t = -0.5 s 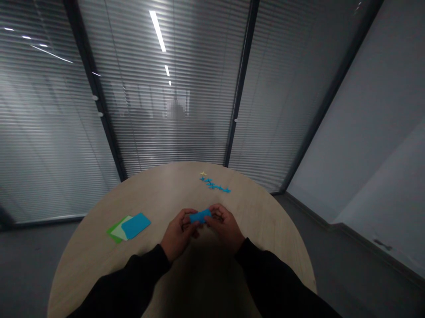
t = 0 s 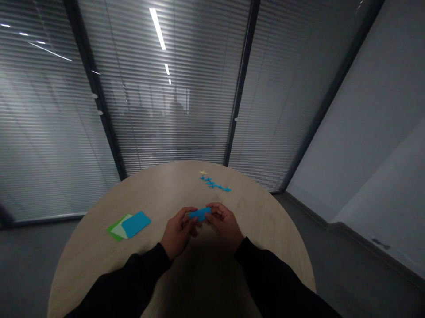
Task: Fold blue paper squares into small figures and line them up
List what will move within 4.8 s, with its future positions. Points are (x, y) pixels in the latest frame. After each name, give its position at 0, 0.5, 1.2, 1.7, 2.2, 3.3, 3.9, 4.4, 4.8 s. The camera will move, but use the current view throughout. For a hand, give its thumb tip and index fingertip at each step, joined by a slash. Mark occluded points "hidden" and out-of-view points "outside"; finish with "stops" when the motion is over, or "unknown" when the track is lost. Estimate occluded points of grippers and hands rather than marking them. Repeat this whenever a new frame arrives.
blue paper square: (200, 214) (201, 215) (199, 221) (201, 226) (199, 222) (201, 221) (201, 221) (202, 220) (199, 222)
left hand: (198, 218)/(197, 212) (199, 216)/(195, 223) (202, 226)/(202, 228) (203, 231)/(203, 237) (205, 229)/(205, 236) (205, 228)/(202, 239) (205, 228)/(202, 238) (205, 226)/(202, 234) (200, 216)/(201, 223)
right hand: (205, 215)/(208, 208) (205, 214)/(206, 209) (203, 223)/(200, 218) (203, 224)/(199, 217) (202, 223)/(200, 213) (212, 206)/(212, 212) (209, 210)/(209, 216) (206, 218)/(203, 209) (208, 216)/(203, 215)

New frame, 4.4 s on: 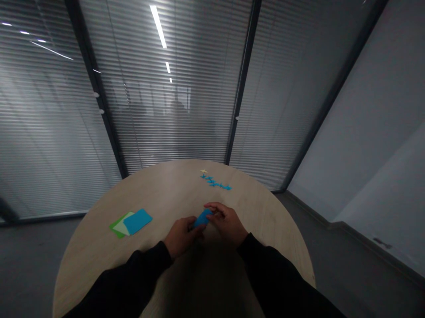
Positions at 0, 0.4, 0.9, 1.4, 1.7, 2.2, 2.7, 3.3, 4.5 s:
blue paper square: (203, 218) (200, 220) (196, 216) (196, 214) (200, 207) (201, 209) (202, 212) (202, 213) (201, 220)
left hand: (205, 224)/(203, 232) (200, 215)/(202, 221) (198, 214)/(196, 214) (190, 209)/(189, 203) (191, 212)/(192, 205) (196, 216)/(193, 212) (196, 215)/(193, 208) (198, 216)/(197, 215) (199, 217)/(199, 218)
right hand: (207, 217)/(204, 208) (209, 214)/(204, 214) (209, 216)/(203, 215) (205, 220)/(202, 216) (209, 214)/(208, 210) (207, 214)/(209, 211) (204, 216)/(204, 214) stops

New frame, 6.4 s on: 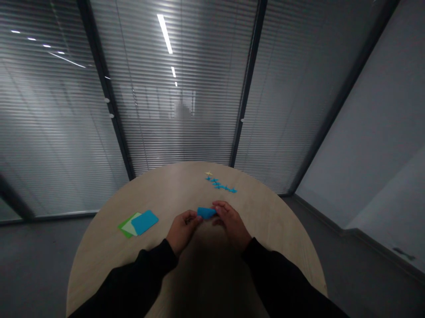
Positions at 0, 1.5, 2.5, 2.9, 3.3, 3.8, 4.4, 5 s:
left hand: (204, 218)/(202, 220) (203, 218)/(202, 219) (204, 220)/(204, 220) (206, 222)/(206, 222) (206, 222)/(206, 228) (204, 219)/(206, 227) (204, 219)/(203, 226) (203, 218)/(200, 225)
right hand: (215, 208)/(212, 206) (210, 217)/(204, 218) (207, 221)/(208, 219) (205, 222)/(206, 218) (206, 222)/(206, 221) (207, 220)/(208, 214) (206, 219)/(209, 221) (205, 222)/(207, 224)

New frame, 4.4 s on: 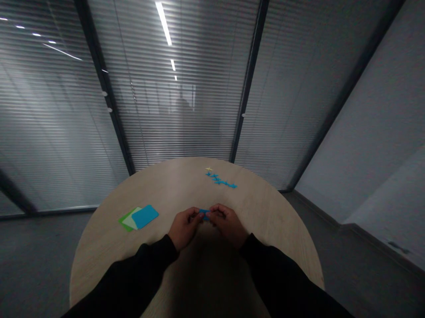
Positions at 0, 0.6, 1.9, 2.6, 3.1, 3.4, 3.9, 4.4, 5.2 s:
left hand: (204, 213)/(203, 220) (203, 213)/(200, 219) (205, 215)/(202, 223) (208, 221)/(205, 226) (203, 214)/(202, 219) (203, 211)/(203, 216) (209, 220)/(208, 223) (206, 213)/(206, 214) (204, 210)/(206, 215)

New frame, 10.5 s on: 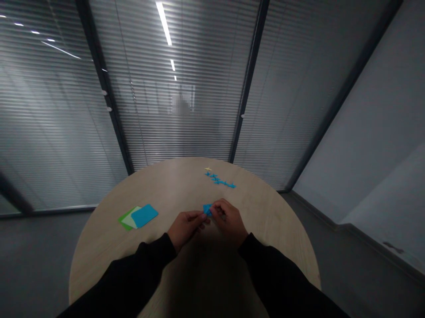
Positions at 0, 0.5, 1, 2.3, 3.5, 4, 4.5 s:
right hand: (211, 208)/(211, 212) (211, 208)/(210, 213) (210, 209)/(209, 212) (210, 214)/(211, 213) (207, 218)/(209, 206) (207, 215)/(208, 211) (207, 212)/(209, 209)

